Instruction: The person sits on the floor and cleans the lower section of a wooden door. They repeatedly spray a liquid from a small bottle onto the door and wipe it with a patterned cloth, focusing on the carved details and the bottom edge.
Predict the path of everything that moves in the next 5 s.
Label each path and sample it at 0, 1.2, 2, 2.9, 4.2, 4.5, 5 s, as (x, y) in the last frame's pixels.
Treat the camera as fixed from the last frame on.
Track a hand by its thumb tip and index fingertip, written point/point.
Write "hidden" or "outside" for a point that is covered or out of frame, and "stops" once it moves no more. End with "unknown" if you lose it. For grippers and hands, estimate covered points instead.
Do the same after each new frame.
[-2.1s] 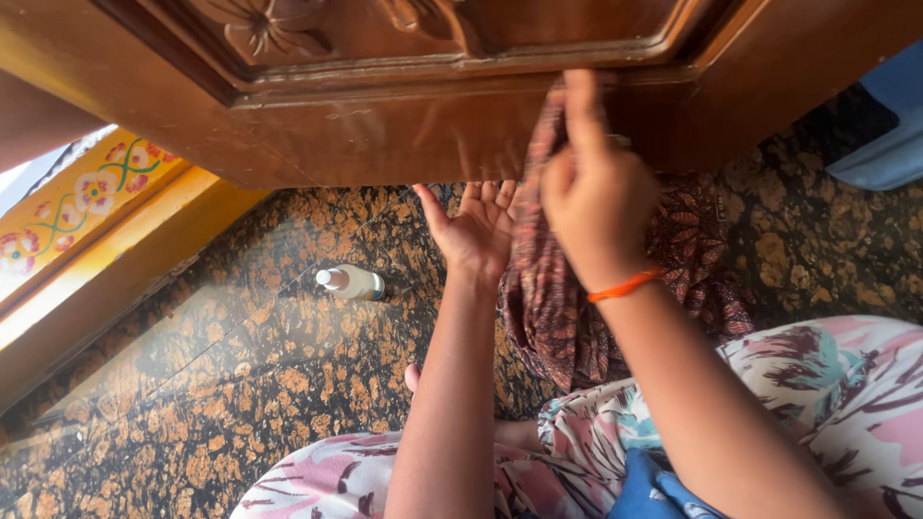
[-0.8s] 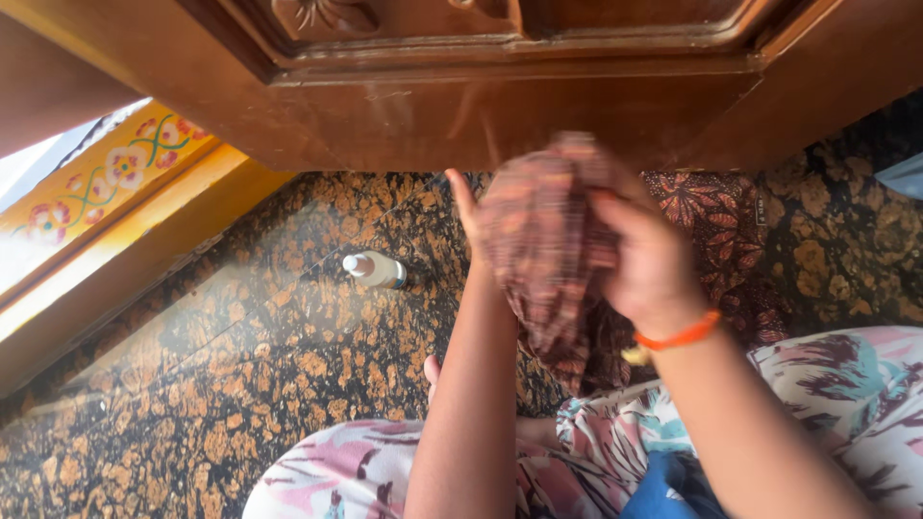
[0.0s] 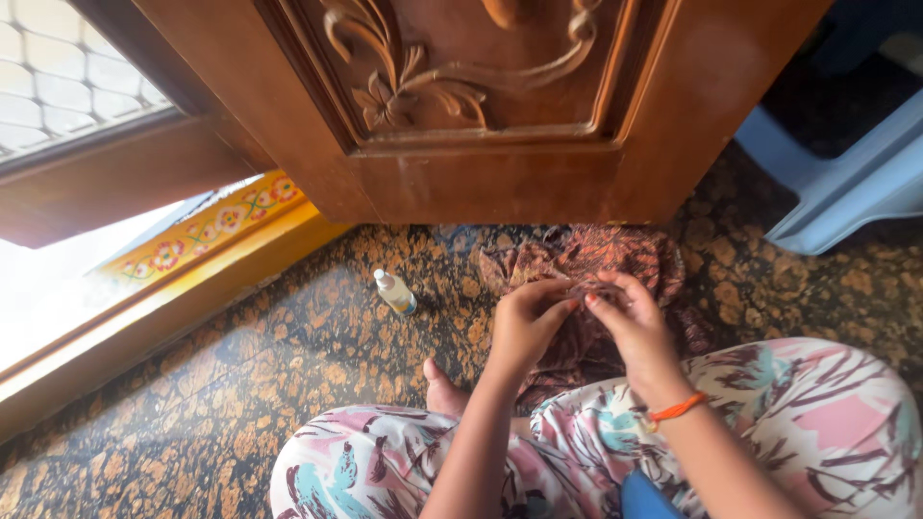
maroon patterned cloth: (591, 288) (579, 279) (535, 282) (520, 285) (557, 262) (559, 265) (550, 276)
left hand: (570, 304)/(565, 283) (478, 244)/(478, 229) (455, 229)/(457, 214) (443, 228)/(445, 213) (454, 225)/(455, 209) stops
right hand: (595, 301)/(598, 281) (623, 158)/(631, 155) (554, 166)/(551, 154) (522, 167)/(510, 152) (485, 144)/(517, 143) (503, 144)/(530, 136) (576, 154)/(578, 141)

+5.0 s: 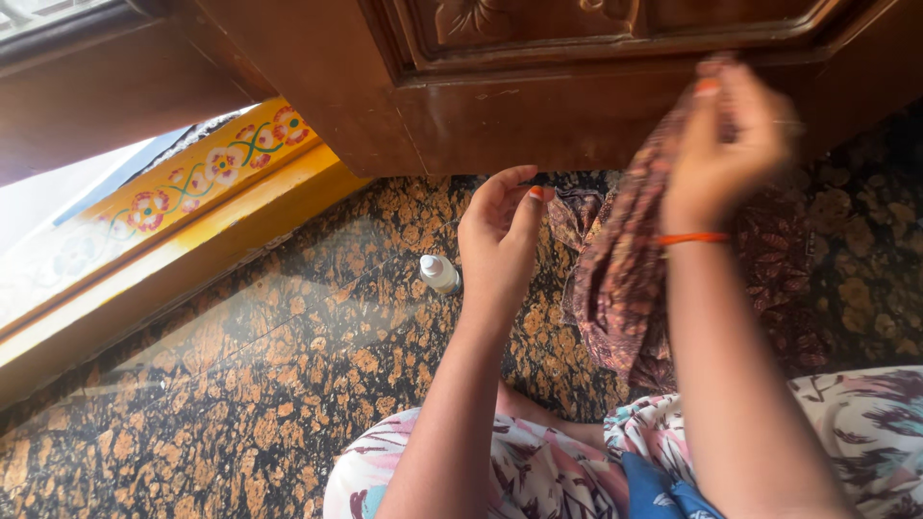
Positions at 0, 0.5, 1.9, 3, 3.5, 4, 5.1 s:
maroon patterned cloth: (646, 259) (676, 259) (674, 255) (688, 250) (689, 249) (689, 226) (700, 263)
left hand: (535, 192)/(531, 170) (539, 196)/(536, 176) (551, 204)/(547, 185) (543, 205)/(539, 186) stops
right hand: (711, 90)/(722, 69) (773, 95)/(781, 69) (687, 137)/(683, 118) (584, 186)/(579, 159) (565, 177)/(558, 153) (611, 106)/(621, 75) (640, 206)/(632, 178)

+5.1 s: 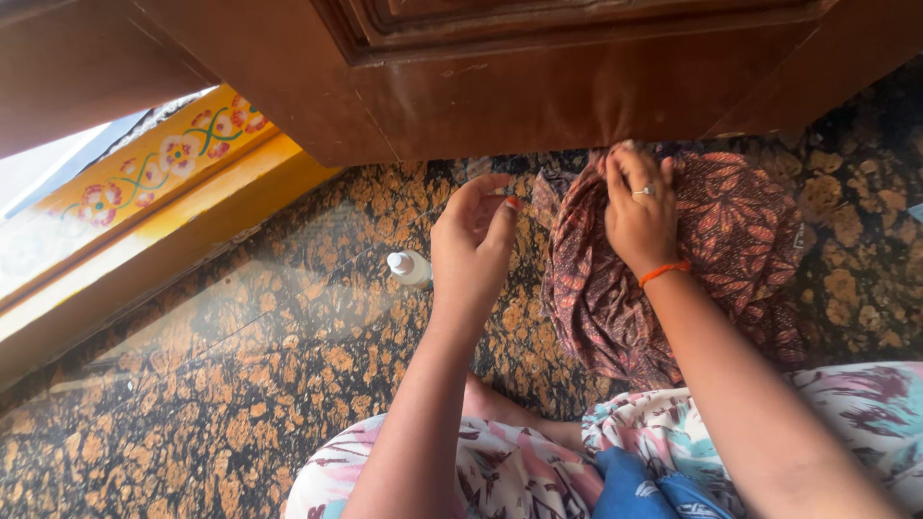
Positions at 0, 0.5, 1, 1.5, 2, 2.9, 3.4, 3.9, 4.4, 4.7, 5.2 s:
maroon patterned cloth: (671, 257) (645, 262) (640, 265) (644, 271) (661, 260) stops
small clear spray bottle with white nozzle: (410, 268) (410, 268) (410, 268) (410, 268) (406, 259) (412, 254) (488, 309) (564, 282) (669, 357) (640, 362) (520, 199)
left hand: (507, 203)/(504, 182) (505, 210)/(502, 187) (514, 216)/(509, 192) (588, 315)/(606, 270) (426, 264)/(362, 239) (405, 228)/(403, 236) (381, 267)/(475, 278) (611, 279)/(565, 287) (780, 493)/(721, 356) (729, 463)/(666, 359) (500, 155)/(527, 193)
right hand: (616, 193)/(608, 164) (693, 122)/(658, 100) (644, 186)/(634, 161) (628, 294)/(619, 271) (672, 286)/(669, 273) (634, 320)/(628, 304) (635, 315)/(630, 300) (604, 341)/(626, 288) (649, 343)/(618, 285) (575, 357)/(578, 289) (601, 292)/(620, 247)

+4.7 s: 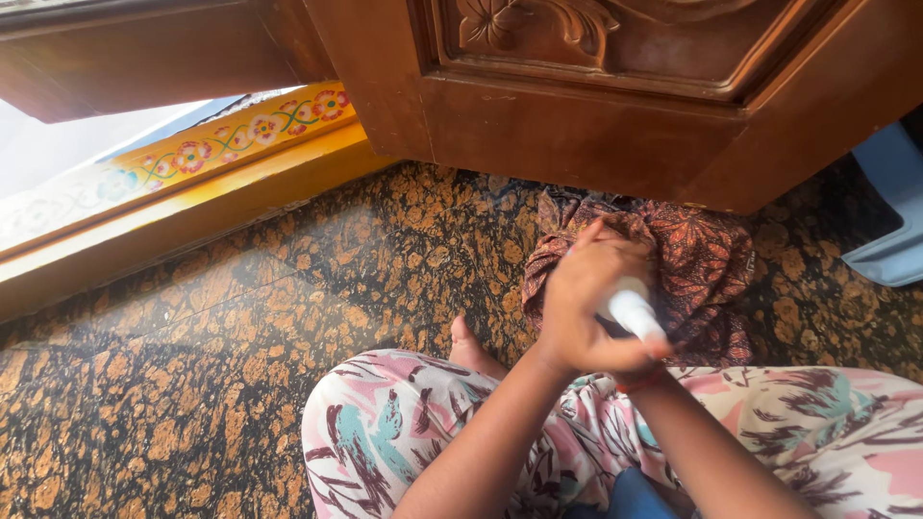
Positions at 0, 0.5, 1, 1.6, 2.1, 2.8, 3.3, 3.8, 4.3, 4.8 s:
small clear spray bottle with white nozzle: (617, 293) (546, 178) (520, 138) (520, 126) (522, 133) (501, 130) (477, 130) (453, 128) (428, 127) (406, 129)
left hand: (667, 345)/(635, 284) (540, 135)/(552, 175) (594, 104)/(536, 122) (592, 80)/(544, 88) (594, 85)/(545, 101) (578, 87)/(525, 93) (546, 84)/(497, 97) (521, 83)/(471, 93) (496, 79)/(447, 96) (456, 76)/(418, 91)
right hand: (569, 301)/(579, 257) (595, 284)/(616, 252) (587, 287)/(606, 264) stops

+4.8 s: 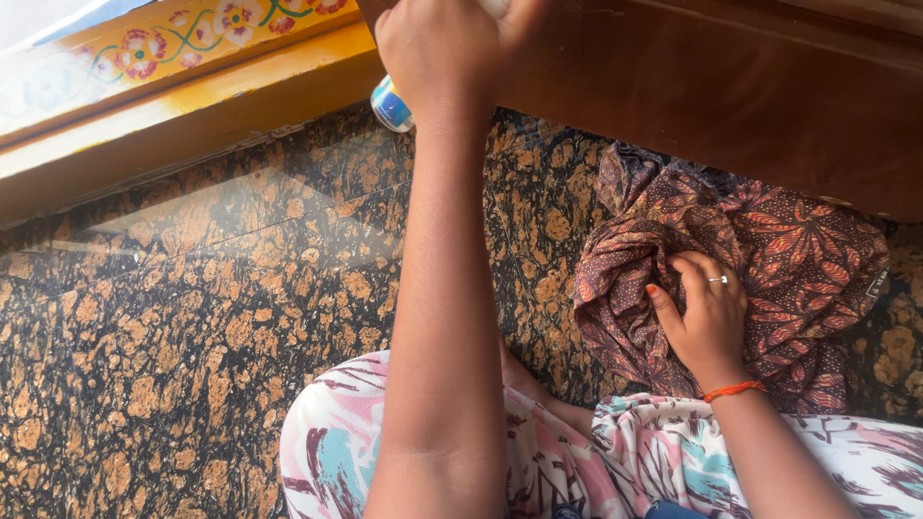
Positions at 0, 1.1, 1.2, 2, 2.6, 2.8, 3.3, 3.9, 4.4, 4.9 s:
maroon patterned cloth: (728, 274) (728, 274) (728, 274) (731, 289) (611, 248) (615, 234) (645, 241) (697, 235) (675, 227) (685, 242)
small clear spray bottle with white nozzle: (444, 58) (483, 180) (466, 179) hidden hidden hidden (456, 194) stops
left hand: outside (508, 160)/(478, 164) (487, 166)/(455, 159) (531, 129)/(507, 87) (423, 96)/(427, 79) (420, 92)/(423, 74) (614, 169)/(638, 144) (544, 141)/(552, 115) (562, 125)/(559, 92) (562, 131)/(559, 102)
right hand: (650, 287)/(674, 260) (644, 328)/(698, 284) (653, 336)/(711, 295) (860, 246)/(850, 240) outside (526, 9)/(529, 5) (677, 154)/(700, 137) (809, 114)/(831, 79) (755, 93)/(797, 35) (757, 59)/(775, 30)

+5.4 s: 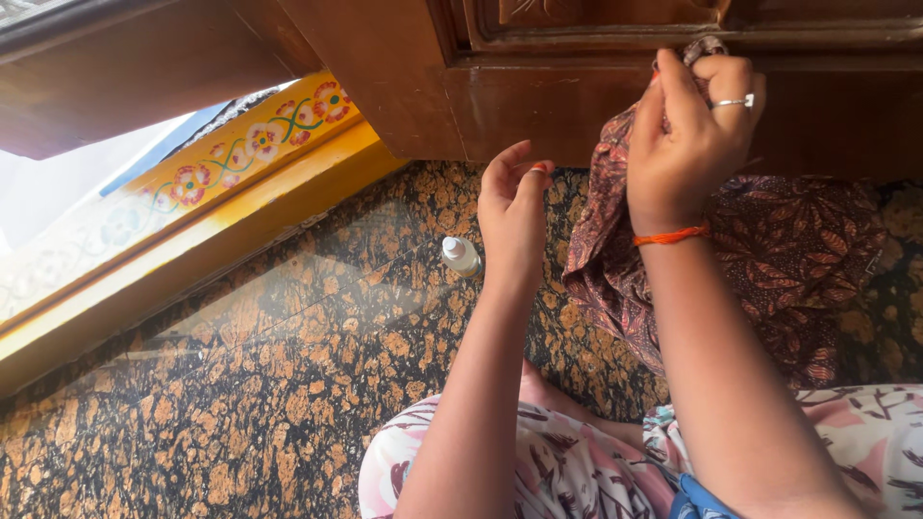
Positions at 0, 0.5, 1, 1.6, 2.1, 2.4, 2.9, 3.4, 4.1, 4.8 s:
maroon patterned cloth: (714, 245) (678, 229) (682, 232) (654, 235) (652, 231) (694, 231) (692, 210) (667, 226) (686, 228) (672, 229)
left hand: (536, 169)/(526, 145) (524, 169)/(516, 146) (499, 162)/(495, 139) (466, 167)/(467, 144) (442, 166)/(433, 142) (437, 170)/(430, 148) (442, 168)/(439, 147) (455, 159)/(450, 140) (449, 164)/(441, 143) (453, 168)/(446, 148)
right hand: (663, 87)/(660, 56) (727, 72)/(767, 72) (599, 55)/(635, 65) (561, 50)/(598, 65) (467, 74)/(488, 68) (581, 60)/(618, 63) (791, 60)/(843, 47) (503, 50)/(530, 55) (522, 90)/(506, 70) (491, 97)/(470, 57)

